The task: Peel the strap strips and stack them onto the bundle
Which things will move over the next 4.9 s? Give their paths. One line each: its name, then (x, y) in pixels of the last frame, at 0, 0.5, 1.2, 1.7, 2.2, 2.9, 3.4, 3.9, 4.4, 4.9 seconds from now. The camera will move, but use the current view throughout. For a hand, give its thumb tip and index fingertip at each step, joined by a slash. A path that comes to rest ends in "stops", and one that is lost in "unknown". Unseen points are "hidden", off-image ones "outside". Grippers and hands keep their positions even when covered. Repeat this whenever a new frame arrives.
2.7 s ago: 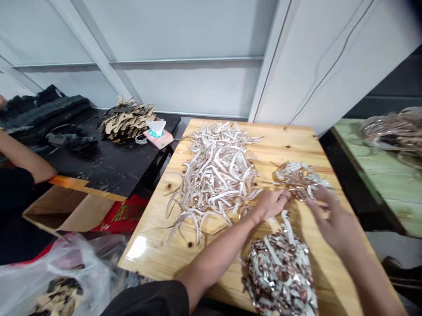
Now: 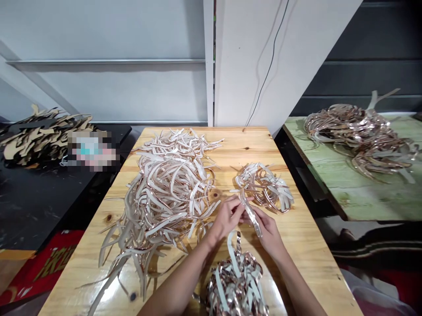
white and rose-gold strap strip: (248, 209) (245, 207) (248, 207) (249, 206) (252, 220) (245, 203) stops
left hand: (247, 204)/(253, 206) (248, 205)/(255, 202) (246, 203)/(250, 214) (246, 203)/(246, 218) (249, 210)/(246, 224) (250, 212)/(241, 219) (254, 219)/(246, 224) (250, 214)/(247, 224) (249, 214)/(248, 228) (254, 218)/(248, 228)
right hand: (249, 214)/(241, 202) (248, 219)/(244, 204) (248, 217)/(242, 204) (247, 218)/(242, 204) (247, 214)/(245, 209) (249, 218)/(246, 222) (249, 225)/(245, 230) (250, 223)/(249, 228) (252, 222)/(252, 231) (251, 219)/(255, 230)

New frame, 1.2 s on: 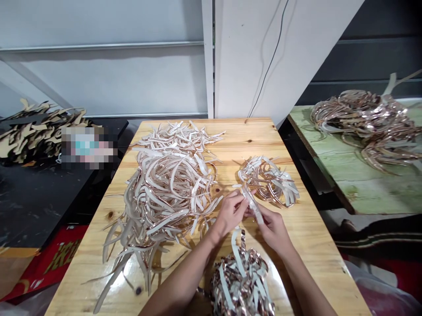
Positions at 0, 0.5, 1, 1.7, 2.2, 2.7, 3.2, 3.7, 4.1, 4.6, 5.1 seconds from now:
white and rose-gold strap strip: (251, 203) (253, 202) (256, 216) (248, 199) (249, 202) (249, 202) (251, 203) (251, 201) stops
left hand: (249, 199)/(253, 210) (250, 199)/(249, 213) (253, 206)/(249, 220) (254, 208)/(245, 215) (259, 216)/(250, 220) (254, 210)/(251, 221) (253, 210)/(252, 224) (259, 215)/(252, 224) (260, 215)/(252, 223) (259, 212)/(253, 219) (258, 211)/(252, 217)
right hand: (251, 213)/(245, 200) (251, 213)/(245, 200) (250, 210)/(248, 205) (252, 214)/(249, 218) (253, 221)/(249, 227) (254, 219)/(253, 224) (256, 218)/(256, 227) (254, 215)/(259, 226) (258, 213)/(259, 226) (257, 214)/(257, 223) (256, 214)/(256, 221)

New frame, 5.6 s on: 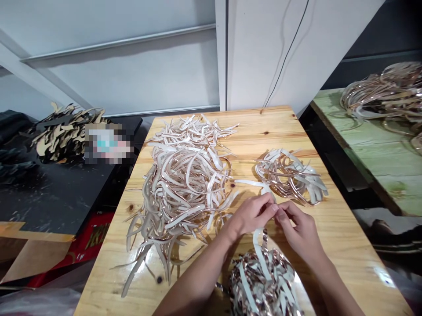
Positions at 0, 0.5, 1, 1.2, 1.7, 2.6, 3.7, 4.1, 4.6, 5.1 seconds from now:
white and rose-gold strap strip: (270, 193) (274, 191) (270, 197) (269, 198) (276, 203) (280, 202) (269, 204) (276, 212) (276, 213) (279, 213)
left hand: (280, 208)/(273, 213) (280, 208)/(272, 217) (279, 204)/(271, 219) (280, 207)/(267, 220) (284, 210)/(271, 222) (282, 209)/(274, 220) (272, 216)/(275, 212) (276, 216)/(285, 214) (280, 212)/(275, 220) (283, 214)/(276, 221)
right hand: (277, 211)/(277, 218) (277, 210)/(278, 223) (273, 216)/(277, 224) (275, 218)/(274, 224) (276, 220)/(274, 229) (281, 216)/(280, 226) (278, 223)/(275, 234) (282, 219)/(279, 233) (282, 215)/(280, 218) (284, 213)/(287, 222)

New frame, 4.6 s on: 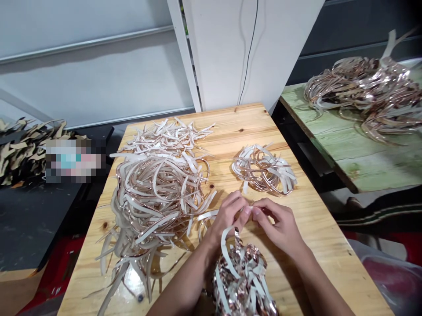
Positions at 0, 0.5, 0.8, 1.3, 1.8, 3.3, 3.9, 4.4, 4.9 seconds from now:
white and rose-gold strap strip: (249, 211) (253, 210) (254, 207) (253, 205) (249, 201) (248, 201) (250, 205) (249, 193) (245, 199)
left hand: (251, 209)/(249, 217) (255, 210)/(251, 218) (255, 210)/(251, 211) (247, 200)/(251, 210) (250, 204)/(250, 212) (237, 190)/(241, 208) (246, 195)/(250, 211) (234, 185)/(241, 191) (245, 198)/(249, 208)
right hand: (254, 211)/(253, 214) (257, 209)/(261, 217) (261, 210)/(260, 217) (260, 205)/(259, 214) (254, 204)/(254, 214) (265, 194)/(270, 207) (271, 192)/(277, 205) (311, 184)/(298, 196) (253, 202)/(253, 213)

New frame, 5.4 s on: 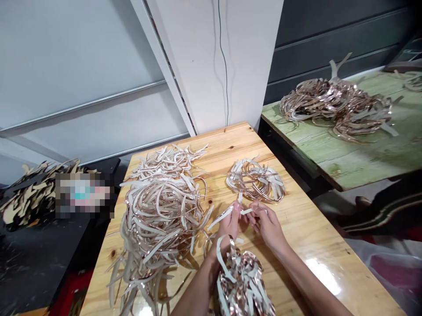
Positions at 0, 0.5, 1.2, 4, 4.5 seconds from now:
white and rose-gold strap strip: (237, 211) (243, 216) (252, 215) (237, 217) (246, 225)
left hand: (238, 205)/(242, 218) (246, 211)/(254, 220) (250, 209)/(253, 223) unknown
right hand: (251, 204)/(254, 218) (253, 209)/(259, 223) (278, 198)/(285, 208) (249, 216)/(257, 225) (249, 214)/(259, 221)

